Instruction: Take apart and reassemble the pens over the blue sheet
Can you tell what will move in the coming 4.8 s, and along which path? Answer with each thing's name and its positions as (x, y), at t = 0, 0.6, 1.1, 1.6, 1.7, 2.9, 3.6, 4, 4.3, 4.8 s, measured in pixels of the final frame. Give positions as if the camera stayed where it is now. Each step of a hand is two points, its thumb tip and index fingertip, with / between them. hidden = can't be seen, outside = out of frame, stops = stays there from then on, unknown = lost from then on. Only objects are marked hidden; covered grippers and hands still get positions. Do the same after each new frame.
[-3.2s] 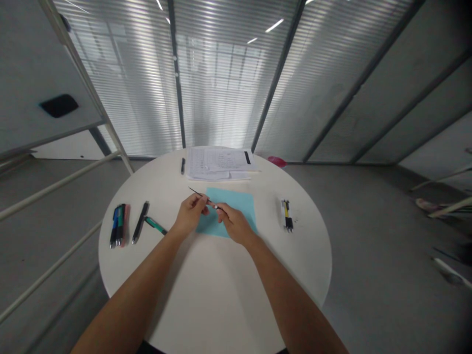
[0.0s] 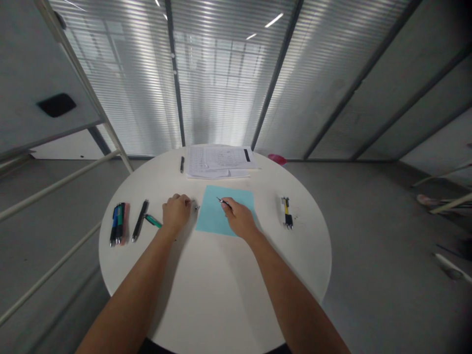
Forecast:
small pen spring: hidden (205, 195) (210, 201) (211, 204) (212, 204) (213, 202) (214, 204) (214, 204) (214, 203) hidden
left hand: (190, 202)/(189, 203) (205, 196)/(206, 196) (209, 198)/(209, 198) (210, 198)/(210, 199) (210, 198)/(210, 198) (212, 200)/(212, 201) (217, 205)/(216, 203) (217, 206)/(216, 204) (216, 204)/(214, 203) (200, 205)/(201, 197)

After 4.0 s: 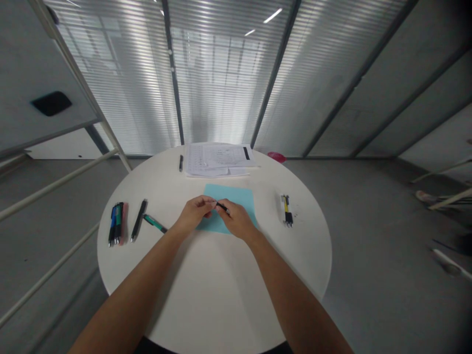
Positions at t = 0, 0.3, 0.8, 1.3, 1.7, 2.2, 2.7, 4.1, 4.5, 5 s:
silver pen tip cone: hidden hidden hidden (196, 204) (207, 200) (211, 200) stops
left hand: (216, 204)/(216, 203) (215, 203)/(213, 202) (200, 204)/(200, 195) (198, 204)/(198, 204) (208, 201)/(207, 201) (212, 198)/(213, 198) stops
right hand: (218, 208)/(215, 207) (218, 208)/(214, 207) (221, 205)/(218, 204) (220, 206)/(218, 206) (220, 205)/(217, 204) (221, 205)/(215, 197) (220, 206)/(213, 198) stops

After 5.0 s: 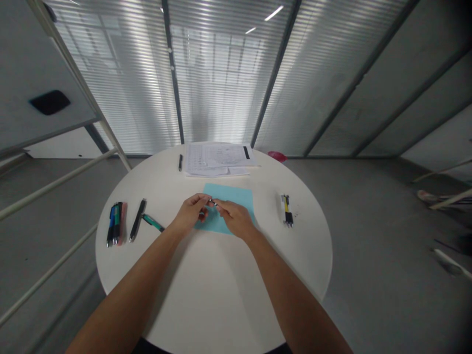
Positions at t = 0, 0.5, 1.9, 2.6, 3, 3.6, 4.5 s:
right hand: (218, 207)/(212, 200) (219, 208)/(212, 202) (218, 209)/(218, 210) (217, 211)/(220, 208) (219, 205)/(215, 206) (219, 206)/(215, 206) (219, 206)/(218, 212)

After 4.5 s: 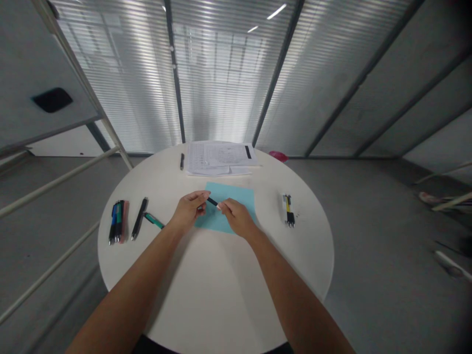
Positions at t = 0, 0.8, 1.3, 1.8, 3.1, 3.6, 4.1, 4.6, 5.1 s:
white pen with black grip: (219, 206) (218, 203) (216, 202) (216, 203) (236, 197) (244, 199) (243, 199) (243, 199) (251, 199)
silver pen tip cone: (206, 198) (203, 193) (202, 191) (200, 191) (216, 205) (224, 203) (223, 204) (225, 202) (233, 206)
left hand: (209, 195)/(210, 195) (205, 192)/(205, 190) (203, 192)/(203, 188) (201, 191)/(202, 188) (219, 208)/(218, 203) (210, 212)/(213, 210) stops
right hand: (221, 205)/(220, 211) (223, 203)/(218, 204) (221, 205)/(220, 207) (218, 208)/(220, 207) (258, 187)/(243, 197) (264, 189)/(257, 198) (264, 190)/(258, 198) (263, 190)/(259, 198) (257, 186)/(257, 191)

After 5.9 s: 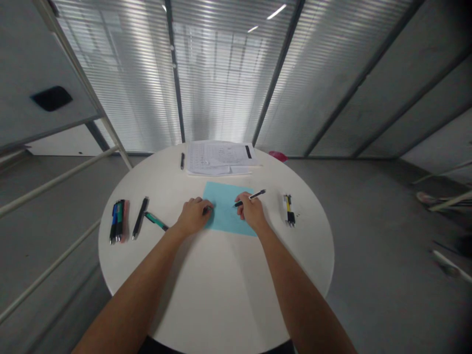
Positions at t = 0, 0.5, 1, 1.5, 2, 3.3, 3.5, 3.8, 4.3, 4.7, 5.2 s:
white pen with black grip: (249, 199) (247, 199) (254, 199) (255, 198) (256, 198) (260, 203) (262, 204) (269, 202) (277, 204) (280, 204) (281, 206)
silver pen tip cone: (234, 206) (236, 209) (240, 203) (245, 214) (248, 216) (254, 219) (259, 225) hidden hidden hidden hidden
right hand: (241, 196)/(236, 200) (241, 198)/(236, 207) (248, 195)/(241, 203) (251, 193)/(256, 181) (262, 183)/(263, 178) (258, 191)/(263, 184) (256, 197)/(262, 183) (270, 201)/(271, 192) (279, 204)/(274, 200) (280, 203)/(280, 198) (282, 205)/(290, 200)

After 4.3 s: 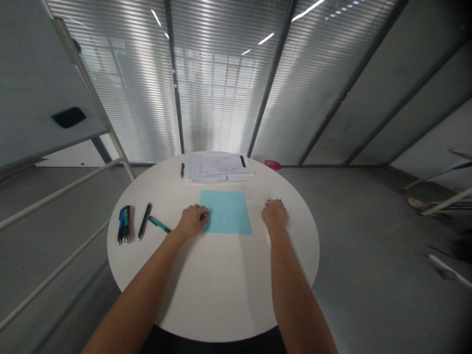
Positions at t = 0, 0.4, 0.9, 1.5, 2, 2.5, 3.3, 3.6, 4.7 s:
green pen with black grip: (159, 224) (159, 224) (159, 224) (159, 224) (159, 224) (182, 216) (218, 203) (221, 205) (224, 198)
left hand: (206, 217)/(209, 214) (206, 217)/(209, 214) (206, 217)/(209, 214) (207, 217)/(209, 215) (192, 208)/(189, 209) (188, 209)/(181, 210) (209, 208)/(223, 202) (219, 208)/(227, 202) (205, 197)/(206, 198)
right hand: (270, 209)/(266, 205) (271, 207)/(272, 203) (273, 209)/(281, 204) (272, 206)/(276, 201) (233, 210)/(230, 207) (233, 211)/(229, 210) (228, 206)/(225, 203) (230, 200)/(229, 204) (241, 195)/(240, 199)

